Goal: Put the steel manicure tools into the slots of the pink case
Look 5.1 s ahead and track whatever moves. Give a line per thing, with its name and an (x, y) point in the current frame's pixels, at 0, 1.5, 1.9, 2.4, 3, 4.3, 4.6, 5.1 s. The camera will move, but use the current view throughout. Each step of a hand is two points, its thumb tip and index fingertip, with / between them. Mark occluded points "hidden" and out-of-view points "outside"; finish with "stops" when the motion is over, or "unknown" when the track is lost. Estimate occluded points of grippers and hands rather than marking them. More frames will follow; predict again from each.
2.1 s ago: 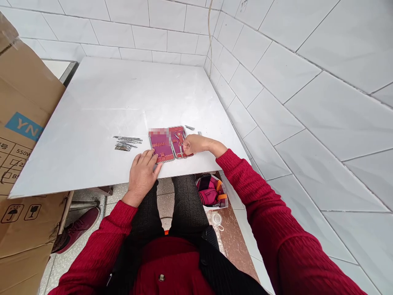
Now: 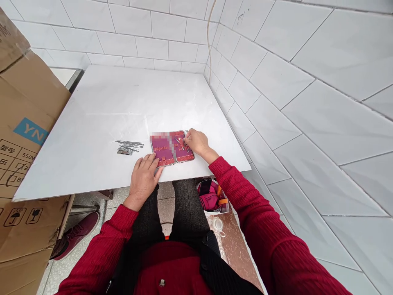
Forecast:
steel cuticle nippers: (181, 142) (182, 137) (184, 136) (187, 135) (181, 129) hidden hidden (193, 135)
small steel manicure tool: hidden (176, 141) (176, 141) hidden hidden (181, 142) (181, 140) (191, 130)
left hand: (162, 167)/(161, 160) (176, 169)/(184, 164) (175, 170)/(183, 167) (173, 168)/(177, 162) stops
right hand: (185, 139)/(186, 138) (183, 132)/(182, 136) (183, 127)/(182, 131) (188, 131)/(190, 130) (187, 124)/(186, 126) (181, 144)/(180, 146) (179, 139)/(180, 140) (191, 132)/(191, 134)

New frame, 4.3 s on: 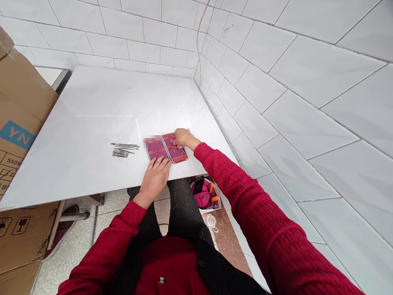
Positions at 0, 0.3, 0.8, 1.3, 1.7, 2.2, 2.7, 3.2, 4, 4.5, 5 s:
small steel manicure tool: (176, 144) (176, 142) (185, 132) hidden hidden hidden hidden hidden hidden hidden hidden
left hand: (168, 170)/(173, 163) (168, 170)/(173, 163) (167, 170)/(173, 162) (168, 170)/(173, 163) (168, 169)/(172, 164) (161, 169)/(160, 163) stops
right hand: (176, 146)/(175, 147) (174, 141)/(175, 142) (185, 134)/(185, 136) (197, 131)/(197, 134) (197, 132)/(196, 135) (196, 133)/(196, 135) (196, 132)/(196, 135) (169, 141)/(166, 138) (153, 150)/(155, 141) stops

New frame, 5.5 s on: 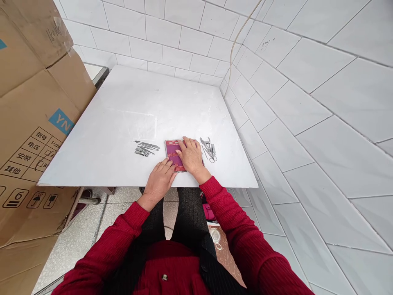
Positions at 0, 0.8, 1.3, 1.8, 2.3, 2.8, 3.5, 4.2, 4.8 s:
slim steel manicure pick: hidden hidden hidden hidden hidden hidden (148, 149) (153, 149) (156, 146)
right hand: (177, 150)/(177, 141) (177, 150)/(177, 143) (177, 150)/(177, 143) (171, 147)/(170, 140) (159, 151)/(152, 150) (156, 150)/(154, 153) (150, 149)/(150, 151) (157, 149)/(156, 151) (157, 152)/(150, 140)

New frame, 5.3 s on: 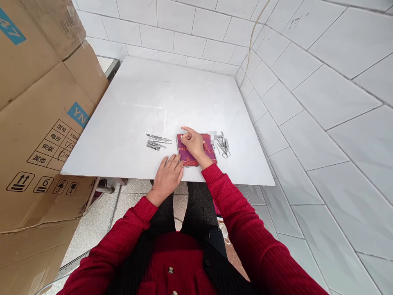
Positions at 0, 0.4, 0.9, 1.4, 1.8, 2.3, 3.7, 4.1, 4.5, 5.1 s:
slim steel manicure pick: (183, 134) (179, 140) (179, 142) (179, 143) (179, 144) (180, 145) hidden hidden hidden hidden
right hand: (183, 139)/(180, 128) (182, 141)/(177, 132) (185, 138)/(176, 136) (183, 140)/(176, 138) (184, 142)/(177, 140) (184, 141)/(177, 139) (166, 140)/(167, 143) (168, 141)/(167, 144) stops

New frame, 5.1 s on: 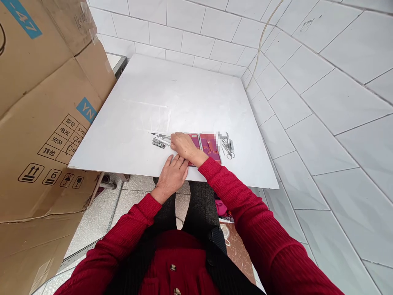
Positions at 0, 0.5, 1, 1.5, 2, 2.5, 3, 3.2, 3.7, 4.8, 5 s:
slim steel manicure stick: (170, 143) (187, 136) (188, 135) (186, 139) (186, 142) (186, 144) (186, 145) (186, 146) hidden hidden hidden
right hand: (175, 142)/(173, 142) (187, 138)/(185, 127) (187, 136)/(186, 127) (191, 136)/(184, 132) (192, 137)/(183, 136) (191, 139)/(183, 137) (192, 138)/(183, 137) (192, 138)/(184, 136) (175, 140)/(171, 142) stops

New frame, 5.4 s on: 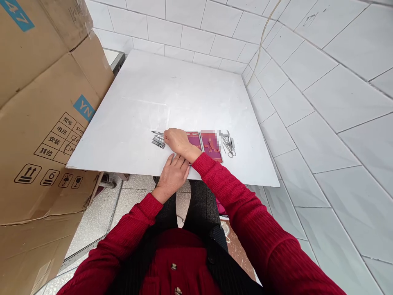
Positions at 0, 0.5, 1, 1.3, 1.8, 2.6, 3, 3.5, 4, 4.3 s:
flat steel manicure tool: (164, 138) (166, 138) (186, 131) (191, 133) (189, 134) (188, 140) (188, 142) (188, 144) hidden hidden
right hand: (165, 139)/(165, 140) (168, 139)/(167, 143) (186, 135)/(184, 126) (191, 136)/(188, 123) (190, 136)/(189, 127) (191, 138)/(186, 133) (191, 136)/(185, 136) (191, 136)/(186, 137) (185, 136)/(181, 137) (168, 142)/(167, 143)

